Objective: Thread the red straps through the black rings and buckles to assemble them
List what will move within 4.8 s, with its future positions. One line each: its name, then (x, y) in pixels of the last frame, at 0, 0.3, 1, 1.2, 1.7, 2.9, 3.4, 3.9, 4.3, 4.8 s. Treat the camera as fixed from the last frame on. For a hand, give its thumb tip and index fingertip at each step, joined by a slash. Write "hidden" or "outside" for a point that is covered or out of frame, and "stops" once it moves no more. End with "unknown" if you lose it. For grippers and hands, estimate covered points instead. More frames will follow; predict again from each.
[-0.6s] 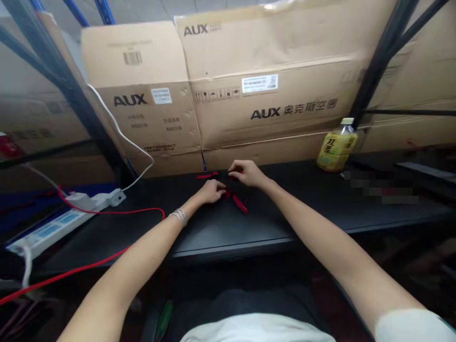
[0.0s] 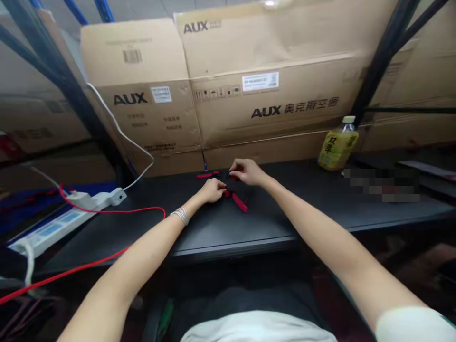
red strap with black ring and buckle: (234, 176) (229, 186) (228, 182) (230, 180) (229, 180) (229, 186) (230, 186) (231, 182) (237, 177) (231, 183)
right hand: (231, 174)/(232, 174) (231, 188)/(231, 189) (229, 184)/(229, 185) (228, 179)/(230, 179) (228, 179)/(229, 180) (230, 185)/(227, 186) (231, 185)/(228, 187) (229, 177)/(225, 178) (229, 165)/(229, 166) (228, 179)/(226, 180)

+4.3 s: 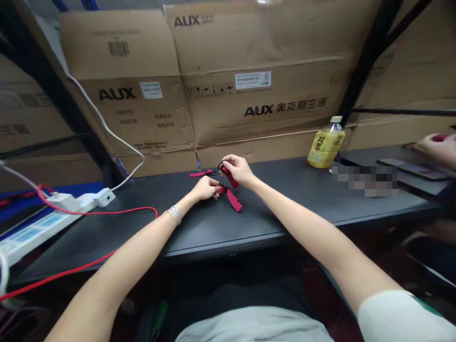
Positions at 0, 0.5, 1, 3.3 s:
right hand: (222, 163)/(222, 164) (221, 178)/(219, 179) (222, 179)/(220, 180) (223, 172)/(219, 173)

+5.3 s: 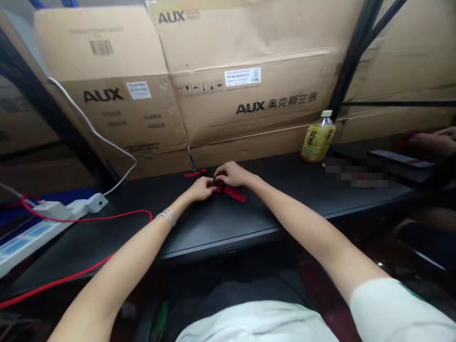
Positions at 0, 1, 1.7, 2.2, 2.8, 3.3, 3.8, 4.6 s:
red strap with black ring and buckle: (219, 181) (219, 184) (218, 181) (222, 172) (219, 177) (220, 178) (219, 181) (220, 176)
right hand: (219, 179)/(214, 181) (220, 182)/(215, 185) (217, 177)/(212, 179) (215, 164)/(212, 167) (216, 175)/(212, 177) stops

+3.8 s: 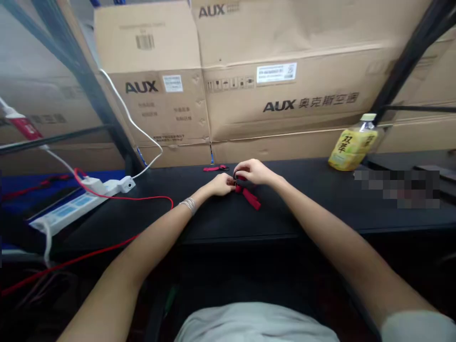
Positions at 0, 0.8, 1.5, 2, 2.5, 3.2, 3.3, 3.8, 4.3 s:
red strap with black ring and buckle: (248, 196) (249, 196) (248, 197) (246, 197) (245, 198) (237, 199) (237, 194) (248, 194) (248, 195)
red strap with black ring and buckle: (240, 178) (242, 172) (240, 181) (241, 181) (241, 179) (241, 181) (240, 174) (258, 159) (243, 172)
right hand: (237, 174)/(233, 175) (238, 171)/(234, 172) (240, 179)/(235, 180) (241, 183)/(236, 184) (239, 174)/(235, 176) (239, 180)/(235, 181) (239, 172)/(235, 173) (252, 145)/(252, 146) (241, 170)/(238, 172)

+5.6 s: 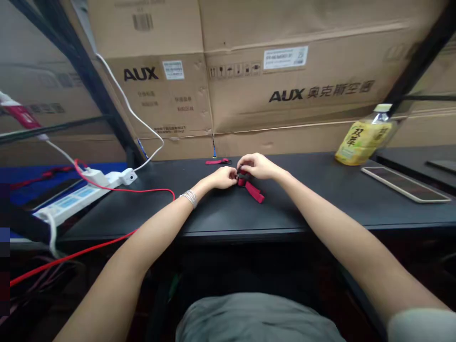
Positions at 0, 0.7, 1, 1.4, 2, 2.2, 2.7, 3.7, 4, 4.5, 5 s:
red strap with black ring and buckle: (243, 175) (244, 176) (253, 176) (243, 176) (241, 172) (240, 171) (245, 172) (244, 170) (247, 178) (243, 175) (241, 173)
right hand: (243, 169)/(237, 171) (242, 169)/(236, 167) (245, 174)/(243, 172) (254, 189)/(250, 181) (244, 179)/(245, 177) (246, 180)/(245, 177) (249, 184)/(244, 178) (246, 161)/(244, 162) (248, 172)/(247, 171) (248, 189)/(245, 180) (246, 178)/(240, 170)

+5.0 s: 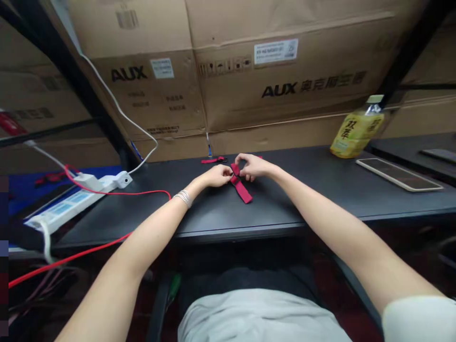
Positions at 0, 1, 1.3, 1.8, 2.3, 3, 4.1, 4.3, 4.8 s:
red strap with black ring and buckle: (237, 171) (238, 167) (240, 162) (240, 159) (235, 174) (239, 160) (239, 172) stops
right hand: (241, 175)/(235, 168) (238, 168)/(236, 167) (236, 163)/(236, 163) (236, 155)/(236, 155) (237, 176)/(234, 177) (236, 156)/(235, 156) (239, 172)/(235, 173) (239, 173)/(235, 174) (237, 167)/(234, 167)

